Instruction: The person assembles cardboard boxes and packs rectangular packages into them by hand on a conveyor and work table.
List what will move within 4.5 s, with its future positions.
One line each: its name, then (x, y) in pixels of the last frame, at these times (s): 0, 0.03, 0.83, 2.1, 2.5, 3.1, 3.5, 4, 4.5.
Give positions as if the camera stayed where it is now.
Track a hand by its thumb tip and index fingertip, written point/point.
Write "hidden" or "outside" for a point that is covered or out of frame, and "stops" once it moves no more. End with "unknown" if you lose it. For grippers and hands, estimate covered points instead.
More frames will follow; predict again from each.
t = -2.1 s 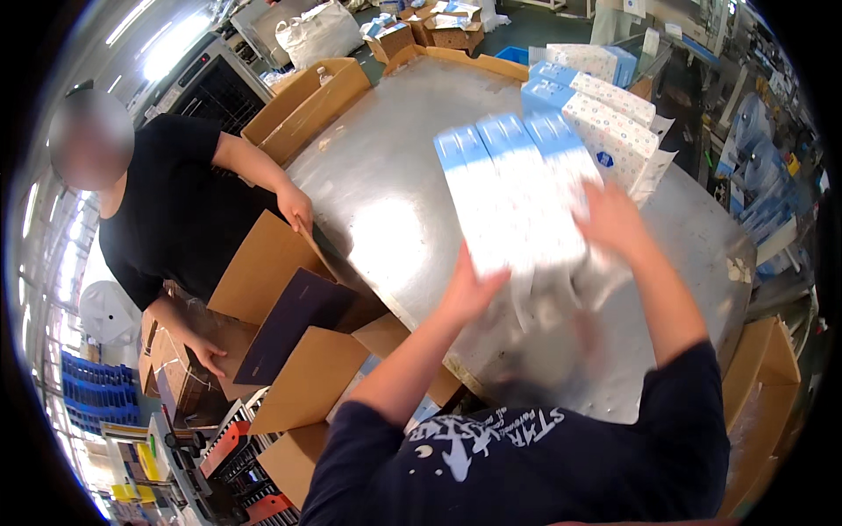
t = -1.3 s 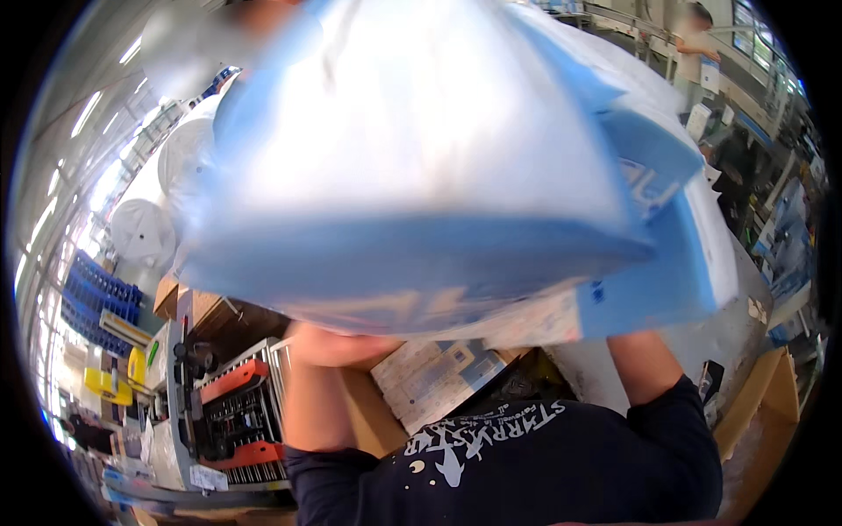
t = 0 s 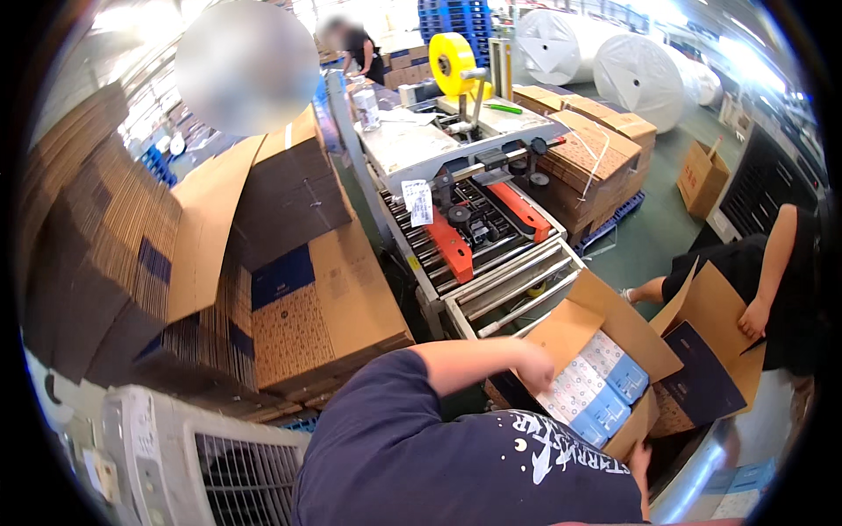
bunch of three blue and white tissue packs: (595, 388) (595, 388) (594, 354) hidden hidden hidden hidden hidden hidden
brown and navy cardboard box: (599, 368) (605, 371) (589, 367) (500, 186) (472, 191) (472, 191) (472, 191) hidden hidden
brown and navy cardboard box: (322, 305) (322, 305) (322, 305) (322, 305) (332, 305) (329, 320) (434, 330) (591, 430) (642, 397)
left hand: (546, 389)/(541, 379) (550, 406)/(545, 394) (548, 368)/(549, 320) (513, 232)/(511, 209) (384, 357)/(381, 326) (379, 351)/(384, 339) (579, 480)/(566, 456) (634, 299)/(639, 259) (606, 300)/(637, 277)
right hand: (638, 441)/(639, 443) (636, 449)/(632, 454) (638, 362)/(644, 348) (546, 227)/(561, 232) (516, 372)/(519, 375) (545, 411)/(545, 406) (624, 416)/(620, 400) (610, 463)/(616, 416) (701, 452)/(718, 427)

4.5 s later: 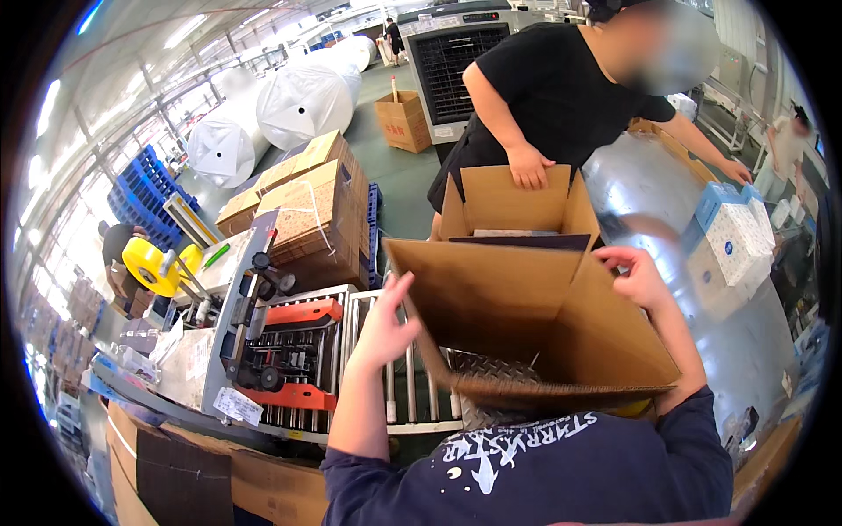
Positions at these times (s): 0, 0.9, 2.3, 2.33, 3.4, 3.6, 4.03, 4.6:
brown and navy cardboard box: (526, 329) (513, 327) (537, 345) (540, 343) (497, 354) (483, 349) (494, 349) (497, 348)
blue and white tissue pack: hidden hidden (716, 226) (716, 226) (727, 224) (726, 231) (713, 257) (712, 255)
left hand: (413, 321)/(412, 277) (461, 357)/(440, 309) (463, 393)/(438, 357) (474, 393)/(446, 355) (479, 398)/(457, 373) (460, 396)/(444, 372) (473, 402)/(455, 375) (470, 401)/(449, 376)
right hand: (620, 278)/(607, 252) (554, 244)/(549, 221) (627, 297)/(624, 276) (633, 295)/(630, 276) (700, 236)/(707, 232) (706, 257)/(712, 255) (718, 243)/(726, 236) (683, 280)/(679, 267)

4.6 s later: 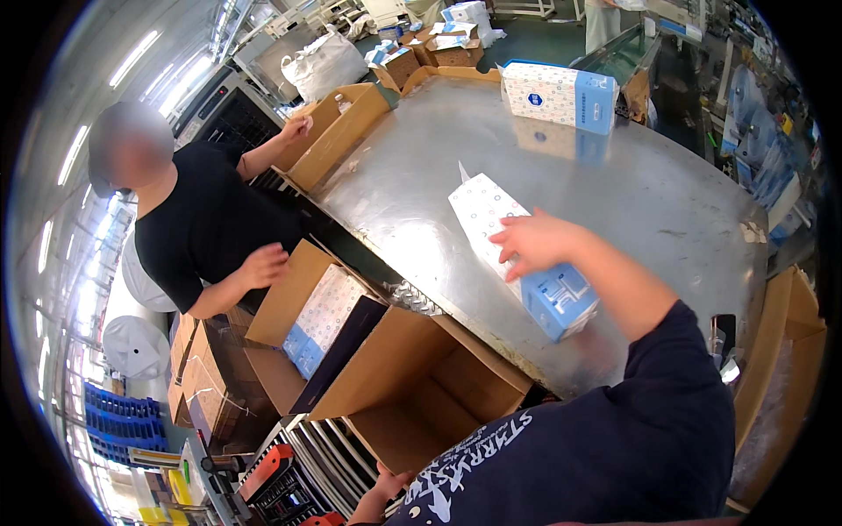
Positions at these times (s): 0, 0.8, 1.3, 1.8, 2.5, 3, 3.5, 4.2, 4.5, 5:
blue and white tissue pack: (521, 256) (511, 251) (505, 250) (502, 248) (493, 247) (491, 245) stops
left hand: (411, 472)/(385, 460) (408, 470)/(404, 469) (408, 471)/(408, 469) (411, 471)/(410, 467) (410, 472)/(410, 469) (398, 467)/(390, 459) (400, 463)/(391, 455) (419, 451)/(409, 443) (424, 448)/(414, 441) (427, 447)/(419, 441)
right hand: (515, 280)/(505, 258) (531, 287)/(508, 253) (529, 287)/(505, 253) (525, 286)/(502, 252) (517, 286)/(495, 251) (511, 284)/(487, 251) stops

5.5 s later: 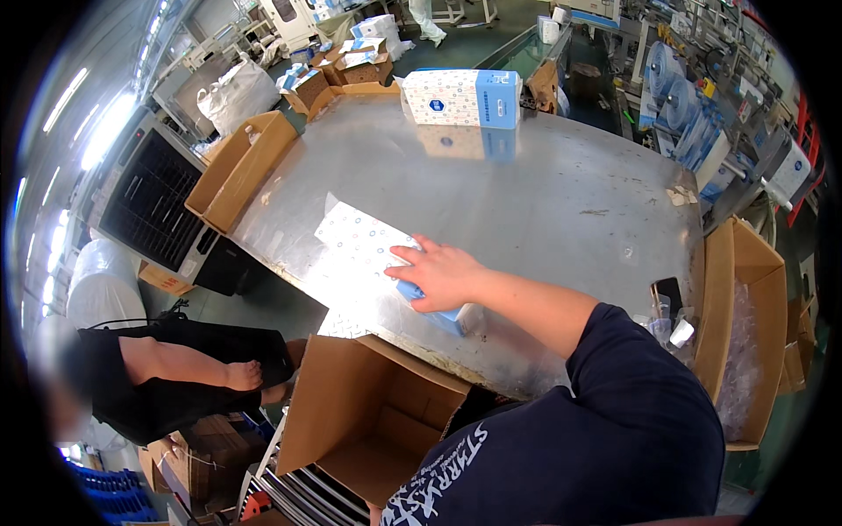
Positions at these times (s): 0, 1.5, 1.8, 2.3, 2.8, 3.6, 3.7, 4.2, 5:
brown and navy cardboard box: (371, 414) (370, 425) (372, 436) (363, 412) stops
blue and white tissue pack: (391, 263) (383, 249) (383, 249) (383, 249) (397, 229) (377, 306) (370, 322) (213, 383) (346, 448)
pair of blue and white tissue packs: (460, 99) (471, 99) (471, 113) (477, 142) (456, 169) (491, 238) (490, 249) (478, 271) (440, 420)
left hand: (394, 472)/(388, 469) (384, 497)/(385, 496) (389, 519)/(383, 520) (404, 351)/(399, 330) (423, 275)/(384, 256) (429, 368)/(415, 324) (428, 384)/(418, 346) (292, 466)/(265, 428) (361, 447)/(342, 416)
right hand: (421, 299)/(393, 272) (461, 165)/(465, 135) (458, 139)/(469, 108) (473, 144)/(485, 123) (465, 206)/(479, 184) (566, 277)/(532, 237) (567, 309)/(535, 271) (479, 402)/(471, 366) (660, 300)/(675, 282)

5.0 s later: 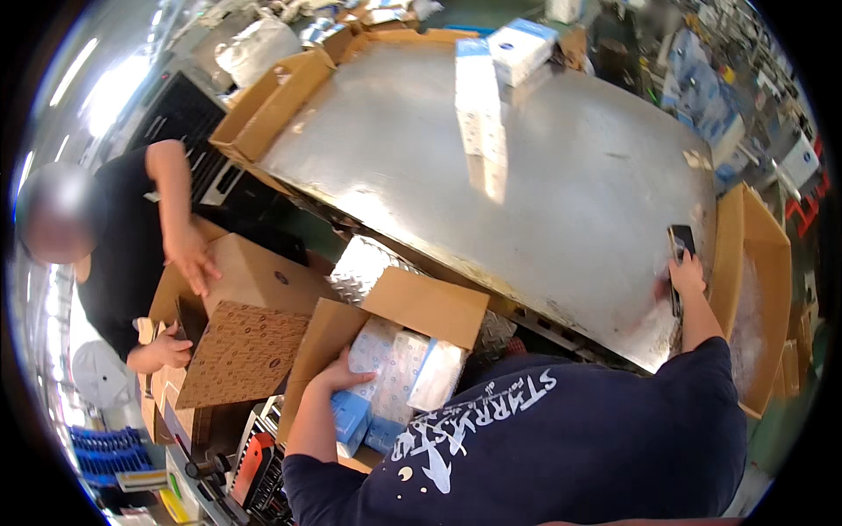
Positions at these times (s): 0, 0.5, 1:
blue and white tissue pack: (359, 381) (417, 342) (387, 326)
small clear plastic packet: hidden (676, 232) (454, 267)
left hand: (375, 379)/(358, 349) (418, 352)/(409, 314) (450, 284)/(438, 258)
right hand: (672, 259)/(686, 245) (675, 218)/(679, 220) (472, 264)/(462, 257)

